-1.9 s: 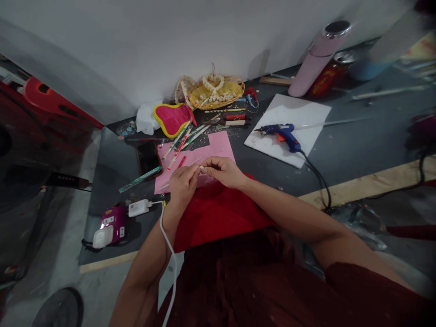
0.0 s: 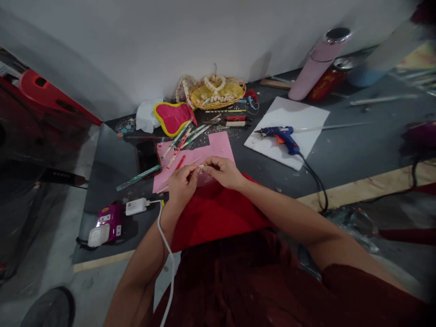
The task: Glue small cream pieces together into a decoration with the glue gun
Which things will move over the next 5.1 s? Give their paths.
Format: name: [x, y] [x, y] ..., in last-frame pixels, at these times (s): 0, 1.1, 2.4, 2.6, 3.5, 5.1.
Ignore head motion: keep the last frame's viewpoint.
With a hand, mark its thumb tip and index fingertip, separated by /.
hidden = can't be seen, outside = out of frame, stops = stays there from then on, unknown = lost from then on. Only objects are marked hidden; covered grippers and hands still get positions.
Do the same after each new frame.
right hand: [203, 168]/[202, 169] [203, 168]/[201, 168] [215, 161]/[213, 161] [218, 158]/[214, 158] [290, 144]/[295, 139] [222, 146]/[226, 145]

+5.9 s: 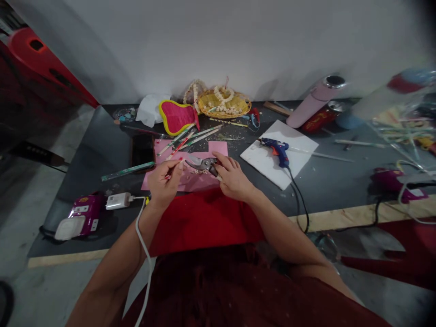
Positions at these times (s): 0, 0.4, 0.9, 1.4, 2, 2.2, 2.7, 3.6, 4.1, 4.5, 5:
thin wooden stick: [170, 174] [173, 174] [176, 177] stops
left hand: [182, 166]/[183, 163] [187, 169]/[188, 167] [190, 172]/[193, 174] [190, 174]/[192, 177] [191, 172]/[194, 179] [191, 171]/[193, 168] [190, 174]/[195, 177] [190, 175]/[193, 182] [190, 172]/[191, 170] [189, 176]/[194, 179] [188, 172]/[190, 170]
right hand: [223, 179]/[211, 169] [221, 182]/[208, 170] [215, 180]/[211, 157] [217, 178]/[208, 163] [218, 177]/[209, 163] [219, 175]/[212, 161] [223, 177]/[214, 156] [224, 176]/[213, 156] [221, 175]/[214, 161] [223, 175]/[213, 156] [220, 175]/[212, 157]

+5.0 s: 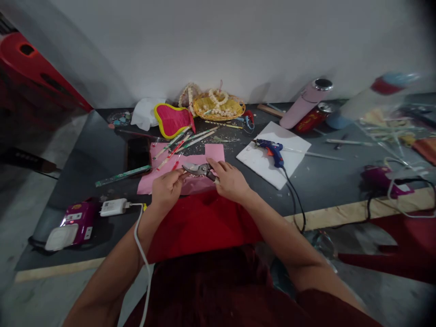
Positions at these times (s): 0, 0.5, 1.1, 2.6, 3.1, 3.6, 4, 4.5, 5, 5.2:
pruning shears with red and cream handles: [204, 170] [206, 172] [204, 171] [225, 144] stops
left hand: [184, 175]/[186, 173] [186, 180]/[192, 184] [184, 178]/[190, 178] [189, 180]/[192, 175] [192, 184]/[198, 180] [193, 181]/[197, 179] [191, 179]/[194, 174] [194, 181]/[197, 178] stops
right hand: [217, 177]/[208, 160] [218, 178]/[207, 161] [218, 179]/[207, 159] [216, 150]/[214, 152] [201, 180]/[201, 190] [207, 178]/[207, 189] [204, 179]/[199, 182] [201, 181]/[197, 180] stops

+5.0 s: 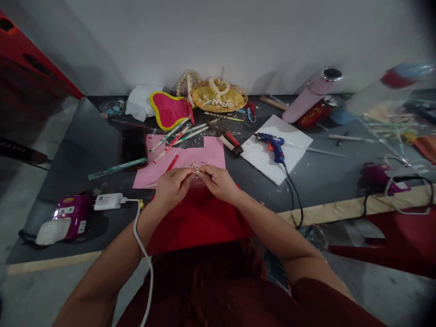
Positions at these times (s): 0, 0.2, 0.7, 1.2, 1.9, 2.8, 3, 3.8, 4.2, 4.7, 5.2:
pruning shears with red and cream handles: [225, 137] [225, 137] [225, 137] [225, 137] [225, 137] [225, 137] [225, 137] [225, 137] [222, 134] [231, 118] [245, 145]
right hand: [199, 174]/[194, 175] [199, 175]/[195, 175] [199, 176]/[194, 176] [199, 177]/[195, 178] [199, 176]/[196, 176] [201, 175]/[195, 175] [201, 175]/[195, 175] [210, 167]/[207, 166] [227, 141]/[230, 138] [227, 130]/[232, 131] [234, 158]/[227, 146]

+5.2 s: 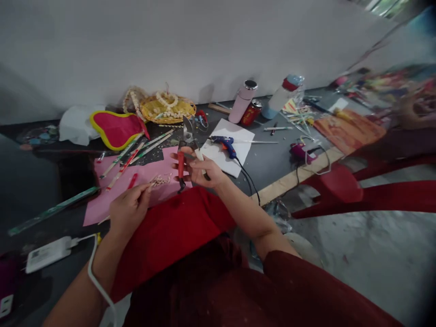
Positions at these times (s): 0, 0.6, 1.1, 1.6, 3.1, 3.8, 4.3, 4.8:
pruning shears with red and cream handles: [189, 153] [162, 170] [158, 175] [156, 177] [161, 175] stops
thin wooden stick: [127, 200] [117, 191] [124, 195] [124, 198] [129, 197] [130, 198] [129, 199] [126, 197]
left hand: [150, 190]/[152, 184] [126, 185]/[129, 178] [139, 185]/[144, 186] [140, 187]/[147, 189] [142, 188]/[149, 186] [141, 190]/[149, 195] [142, 191]/[150, 193] [133, 189]/[141, 188]
right hand: [189, 165]/[182, 155] [183, 182]/[169, 174] [182, 185]/[167, 177] [178, 188]/[163, 166] [181, 183]/[167, 165] [180, 180]/[166, 168] [181, 183]/[165, 165] [181, 182]/[165, 165]

